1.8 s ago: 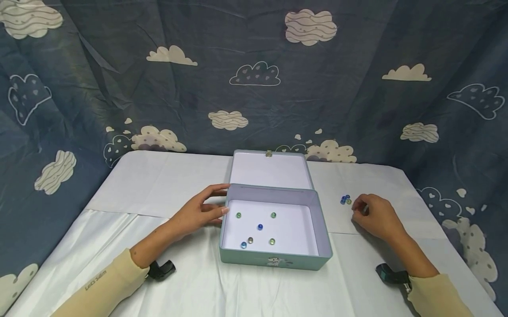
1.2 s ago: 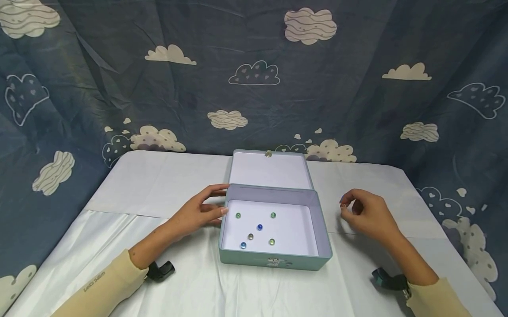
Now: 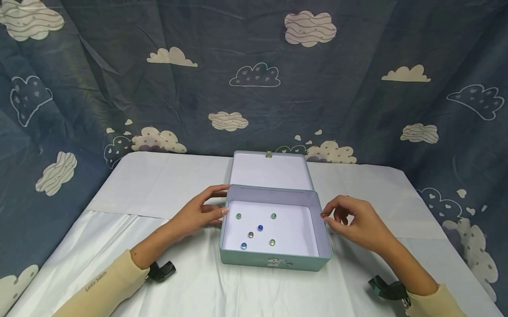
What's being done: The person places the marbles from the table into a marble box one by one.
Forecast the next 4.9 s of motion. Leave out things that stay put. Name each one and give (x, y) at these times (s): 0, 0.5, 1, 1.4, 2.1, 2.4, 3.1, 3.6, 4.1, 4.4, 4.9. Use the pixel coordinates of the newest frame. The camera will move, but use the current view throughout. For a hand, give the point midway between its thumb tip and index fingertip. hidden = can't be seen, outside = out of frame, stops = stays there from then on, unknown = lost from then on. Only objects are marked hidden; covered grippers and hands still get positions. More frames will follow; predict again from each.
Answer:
red glass marble: (322, 216) (258, 225) stops
yellow-green glass marble: hidden hidden hidden (349, 203) (351, 209) (351, 210) (338, 209) (329, 209) (325, 212) stops
right hand: (332, 216) (340, 208) (351, 201) (358, 202) (357, 208) (358, 210) (345, 209) (336, 209) (334, 212) stops

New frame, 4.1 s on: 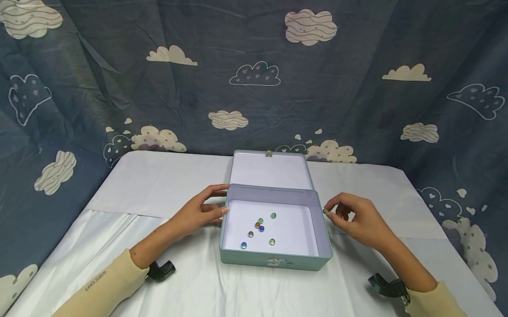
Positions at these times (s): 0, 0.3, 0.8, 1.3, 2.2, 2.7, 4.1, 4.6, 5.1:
yellow-green glass marble: (325, 211) (324, 211) (324, 212) (273, 222) stops
light blue glass marble: (343, 202) (343, 202) (343, 202) (343, 202) (343, 202) (343, 202) (332, 207) (324, 213) (317, 214)
right hand: (334, 211) (332, 212) (332, 213) (332, 212) (352, 200) (351, 203) (337, 207) (330, 213) (328, 213)

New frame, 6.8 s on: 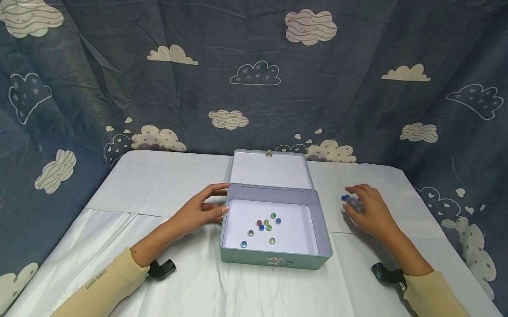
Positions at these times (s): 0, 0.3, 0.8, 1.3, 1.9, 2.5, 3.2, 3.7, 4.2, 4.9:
light blue glass marble: (347, 196) (347, 196) (348, 197) (350, 203) (347, 206) (333, 208) (324, 212) (273, 228) stops
right hand: (351, 197) (352, 199) (354, 200) (355, 204) (353, 206) (340, 207) (332, 213) (331, 213) (334, 207) (346, 200)

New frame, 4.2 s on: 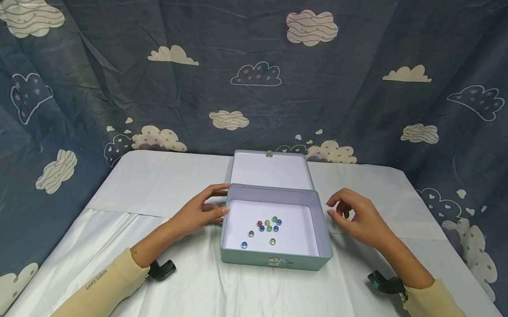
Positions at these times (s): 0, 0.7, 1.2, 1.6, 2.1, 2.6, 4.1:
dark blue glass marble: (344, 199) (344, 199) (343, 199) (344, 202) (346, 212) (339, 213) (325, 213)
right hand: (335, 208) (347, 201) (349, 203) (349, 206) (352, 212) (347, 211) (330, 214)

